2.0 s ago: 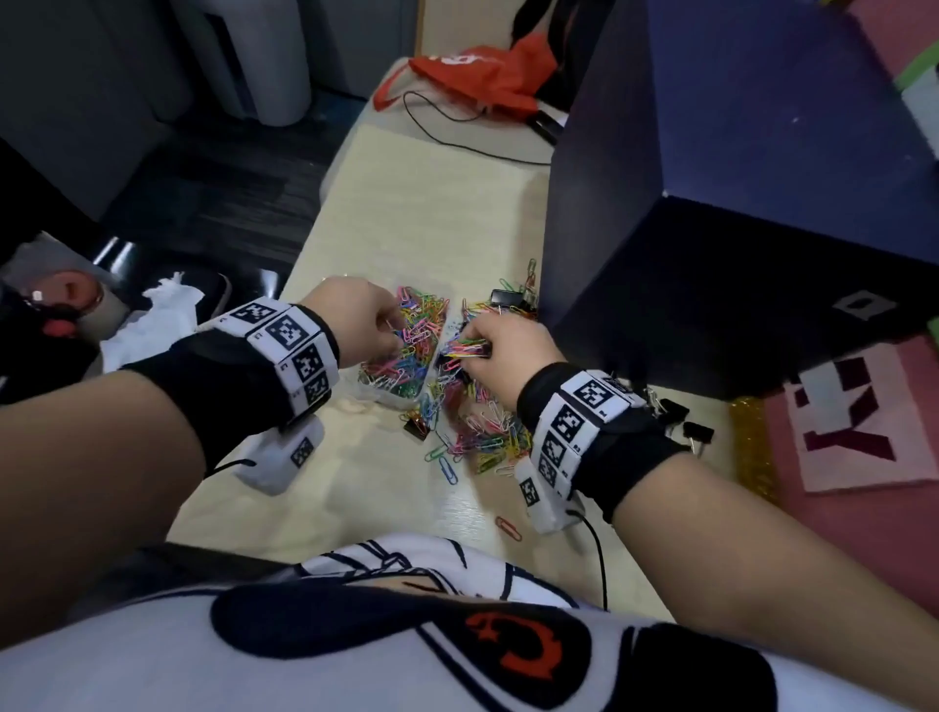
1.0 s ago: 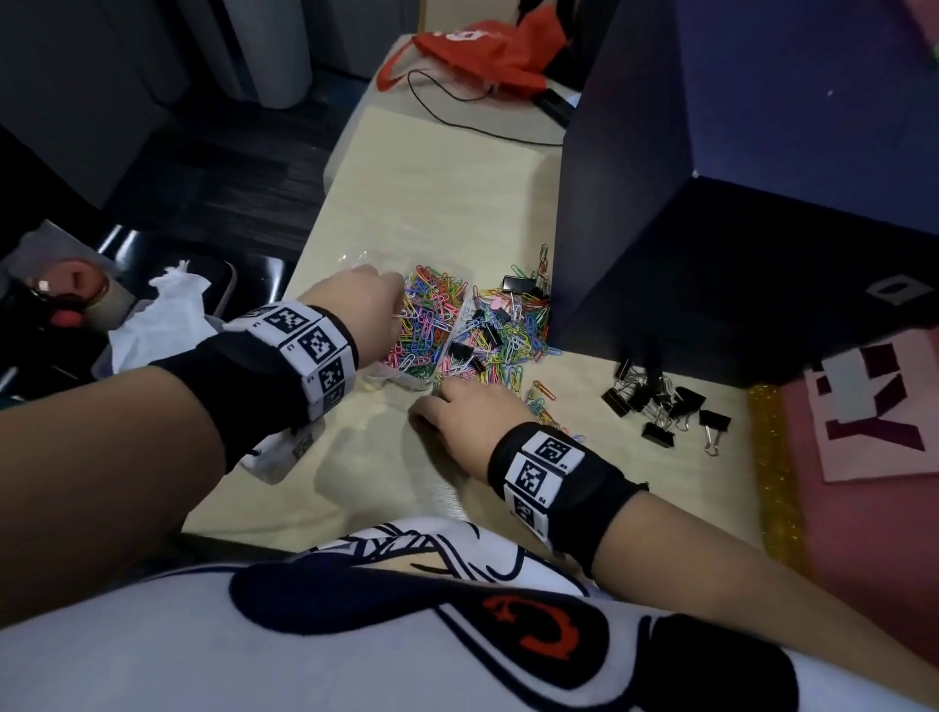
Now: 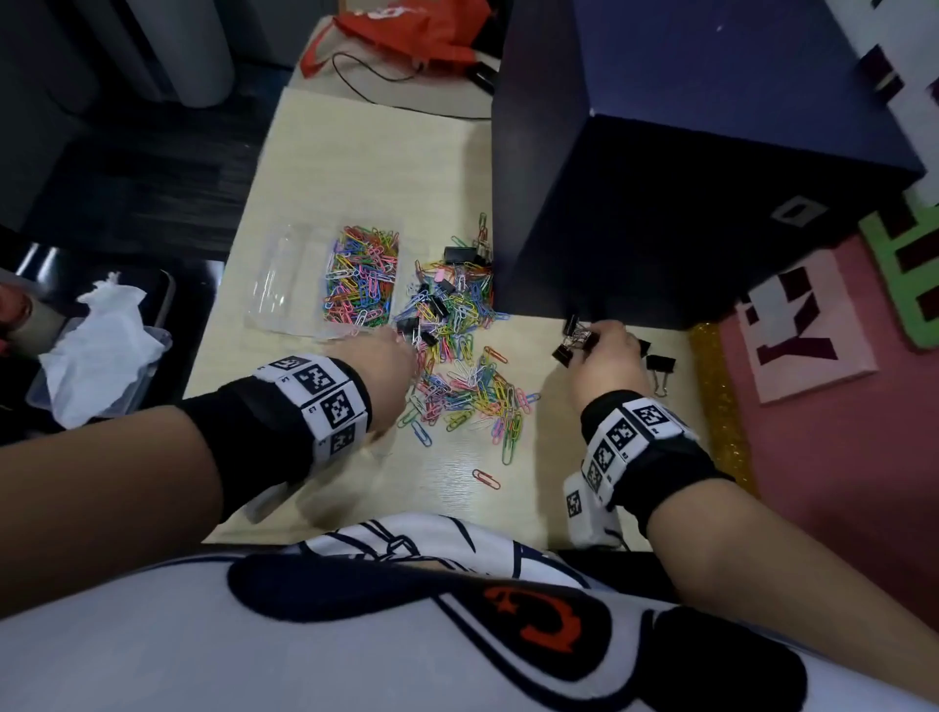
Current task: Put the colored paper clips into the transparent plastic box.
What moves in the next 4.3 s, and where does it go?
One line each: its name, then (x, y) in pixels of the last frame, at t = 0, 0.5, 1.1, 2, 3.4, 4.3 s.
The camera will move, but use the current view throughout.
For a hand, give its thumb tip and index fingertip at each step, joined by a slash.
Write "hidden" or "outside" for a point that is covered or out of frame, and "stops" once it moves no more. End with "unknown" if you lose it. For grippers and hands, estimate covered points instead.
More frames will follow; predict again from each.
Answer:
black binder clip: hidden hidden (464, 371) (563, 328) hidden hidden
left hand: (389, 389)/(394, 358) (388, 372)/(412, 344) (410, 379)/(424, 370) (411, 404)/(450, 352) (440, 379)/(443, 334) (416, 367)/(457, 332)
right hand: (586, 348)/(595, 326) (518, 402)/(473, 353) (477, 370)/(464, 349) (556, 324)/(561, 327) (479, 345)/(459, 339) (488, 339)/(467, 287)

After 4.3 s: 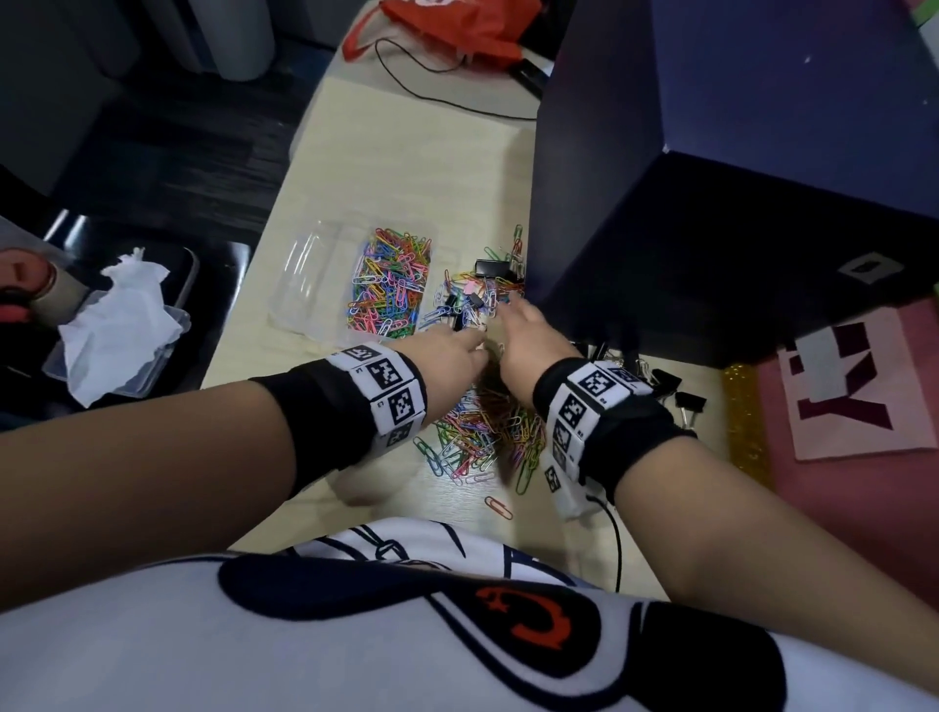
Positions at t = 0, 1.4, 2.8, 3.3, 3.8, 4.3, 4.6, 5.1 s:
transparent plastic box with hinged lid: (376, 282) (376, 282) (376, 282) (384, 288) (398, 320) (396, 303) (410, 300) (390, 297)
bunch of colored paper clips: hidden hidden (505, 391) (518, 378) (439, 304) hidden hidden hidden
left hand: (437, 385)/(482, 351) (464, 365)/(473, 358) (422, 291)/(416, 276) (351, 279)/(345, 251) (367, 321)/(359, 297) (364, 304)/(352, 279) (390, 280)/(394, 256) (408, 462)/(443, 393)
right hand: (514, 361)/(497, 303) (563, 432)/(537, 390) (506, 399)/(511, 376) (508, 386)/(514, 368) (416, 312)/(432, 297) (497, 351)/(482, 340) (505, 400)/(472, 387) (531, 423)/(493, 379)

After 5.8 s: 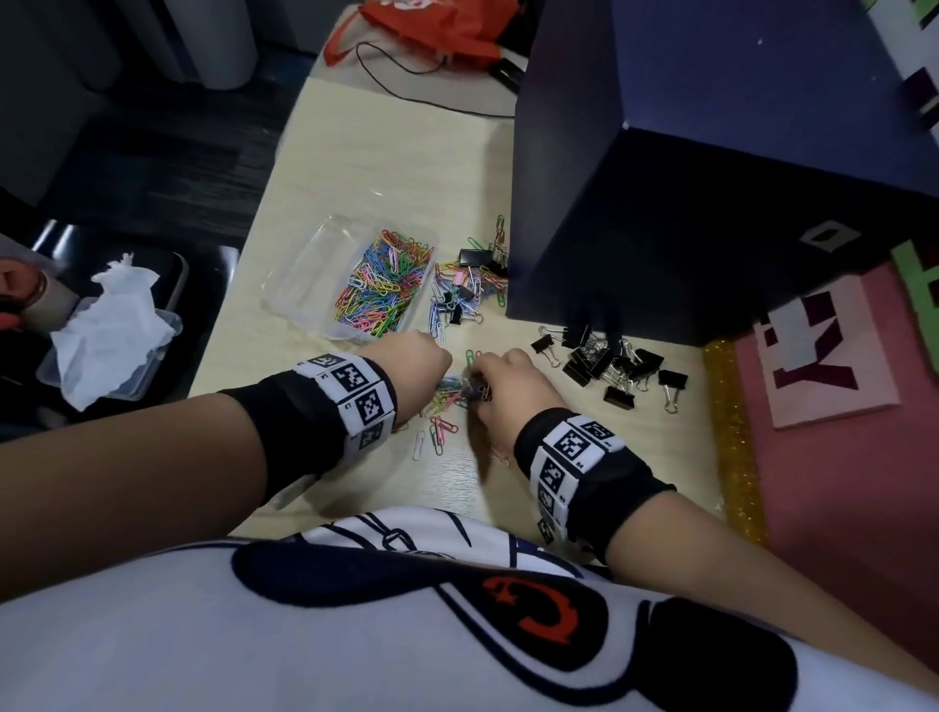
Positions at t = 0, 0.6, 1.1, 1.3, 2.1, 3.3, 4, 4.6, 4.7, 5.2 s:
transparent plastic box with hinged lid: (371, 282) (371, 282) (383, 274) (387, 269) (372, 255) (367, 262) (367, 262) (367, 262) (367, 262) (375, 269)
bunch of colored paper clips: (471, 389) (431, 298) hidden hidden hidden hidden hidden hidden hidden hidden
small bunch of colored paper clips: hidden hidden hidden hidden hidden (455, 406) (456, 324) (435, 271) hidden hidden
left hand: (427, 371)/(426, 373) (369, 295)/(369, 281) (388, 284)/(400, 263) (413, 296)/(406, 252) (434, 321)/(439, 290) (406, 403)/(422, 378) (413, 304)/(419, 299) (396, 316)/(402, 316) (418, 361)/(420, 351) (438, 383)/(433, 342)
right hand: (484, 400)/(471, 376) (427, 321)/(427, 298) (443, 297)/(423, 292) (444, 343)/(430, 344) (513, 371)/(493, 352) (461, 425)/(448, 379) (457, 335)/(453, 331) (453, 285)/(433, 281) (474, 321)/(450, 317) (488, 407)/(453, 391)

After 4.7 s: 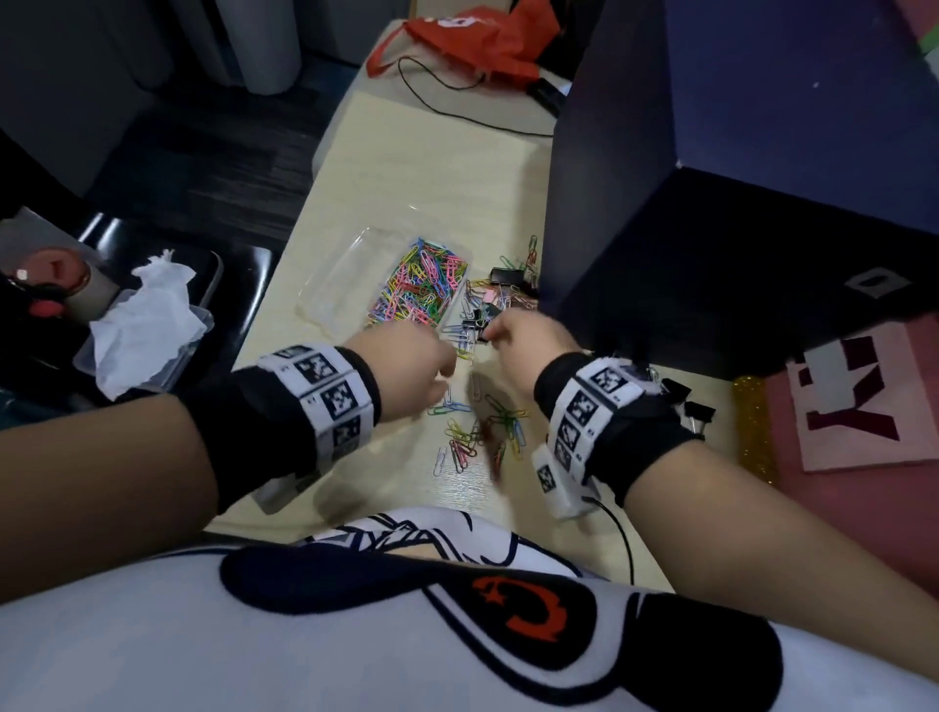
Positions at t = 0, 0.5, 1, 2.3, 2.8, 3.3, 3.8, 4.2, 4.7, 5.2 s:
transparent plastic box with hinged lid: (405, 285) (412, 286) (409, 273) (410, 267) (422, 260) stops
loose pile of colored paper clips: (475, 435) (475, 444) (500, 437) (480, 445) stops
large black binder clip: (508, 277) (508, 277) (508, 277) (508, 277) (508, 277) (508, 277) (508, 277) (508, 277) (489, 305) (488, 348)
small black binder clip: hidden hidden (490, 388) (487, 423) (496, 432) (507, 413) (585, 371) hidden hidden hidden
left hand: (445, 378)/(448, 367) (463, 401)/(460, 358) (479, 431)/(481, 390) (434, 347)/(433, 316) (399, 335)/(409, 321) (459, 413)/(467, 396) (488, 372)/(507, 328) (447, 372)/(454, 366) (428, 364)/(435, 364) (411, 365)/(425, 358)
right hand: (503, 341)/(478, 335) (511, 428)/(477, 409) (543, 423)/(523, 397) (484, 424)/(490, 411) (516, 427)/(482, 427) (507, 429)/(511, 423) (589, 375)/(580, 367) (517, 342)/(503, 315) (488, 343)/(479, 325) (495, 354)/(494, 331)

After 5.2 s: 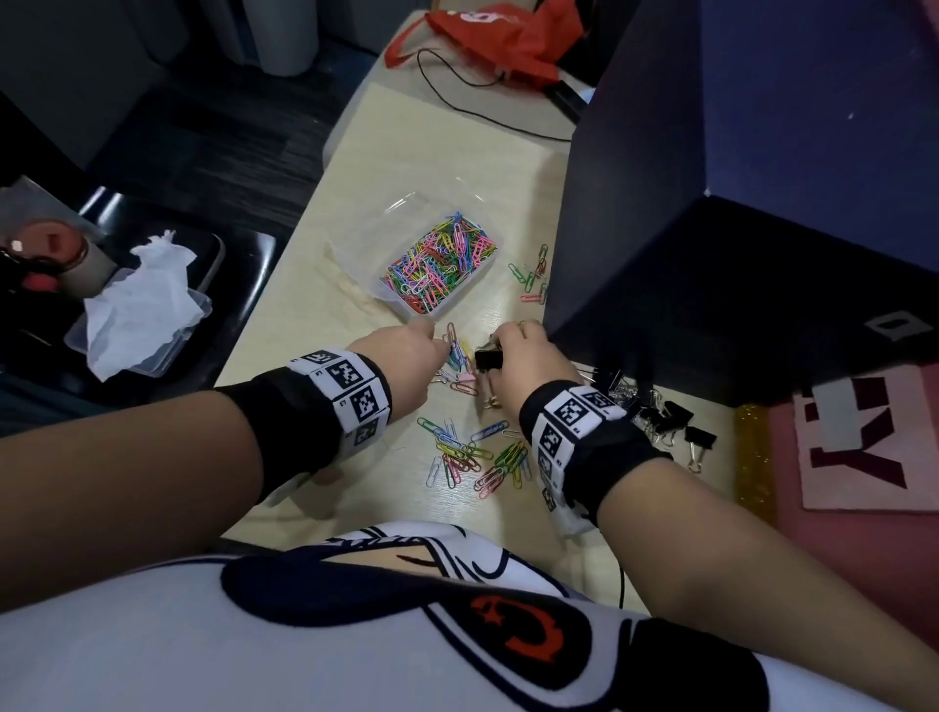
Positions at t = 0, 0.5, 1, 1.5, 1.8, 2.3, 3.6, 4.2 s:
large black binder clip: (490, 358) (529, 362) (677, 401) (690, 430) stops
small black binder clip: hidden hidden (483, 379) (527, 391) (628, 387) hidden hidden hidden
small black binder clip: hidden (497, 363) (497, 363) (497, 363) (497, 363) (494, 362) (606, 384) hidden
left hand: (410, 371)/(425, 364) (426, 388)/(439, 352) (488, 384)/(510, 343) (526, 406)/(558, 360) (476, 361)/(491, 345) (434, 357)/(452, 355) (460, 368)/(456, 365) (515, 375)/(517, 372)
right hand: (497, 365)/(498, 340) (517, 365)/(532, 349) (663, 405)/(693, 375) (535, 389)/(529, 382) (620, 376)/(623, 369) (535, 400)/(493, 351) (616, 394)/(610, 364) (613, 440)/(608, 401)

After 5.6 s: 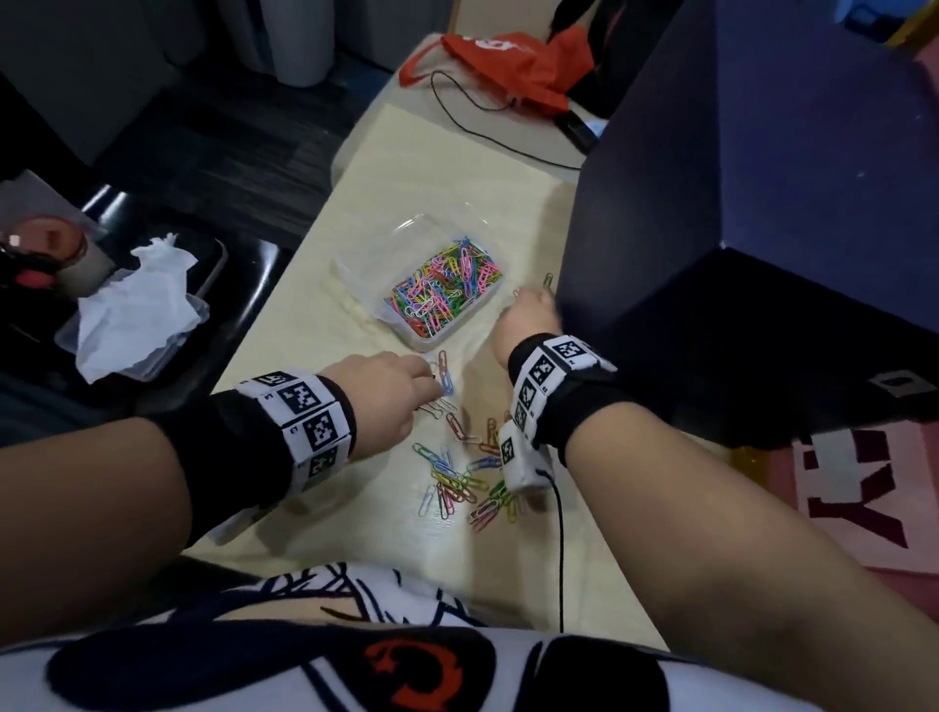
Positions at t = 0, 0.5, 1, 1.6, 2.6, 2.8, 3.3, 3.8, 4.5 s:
loose pile of colored paper clips: (468, 486) (468, 486) (468, 486) (468, 486) (468, 486) (468, 486) (467, 474) (456, 471) (483, 479)
small black binder clip: hidden hidden hidden (397, 402) (390, 399) (388, 397) (424, 395) (473, 375) (569, 402)
left hand: (413, 406)/(446, 386) (411, 395)/(434, 379) (414, 379)/(423, 383) (392, 388)/(378, 378) (376, 379)/(396, 372) (370, 378)/(389, 372) (399, 375)/(407, 376) (449, 362)/(452, 365) (451, 444)/(487, 441)
right hand: (508, 314)/(508, 307) (503, 339)/(521, 301) (496, 412)/(489, 385) (486, 441)/(461, 405) (463, 412)/(438, 380) (447, 410)/(420, 354) (514, 404)/(504, 375) (511, 482)/(486, 446) (572, 484)/(562, 417)

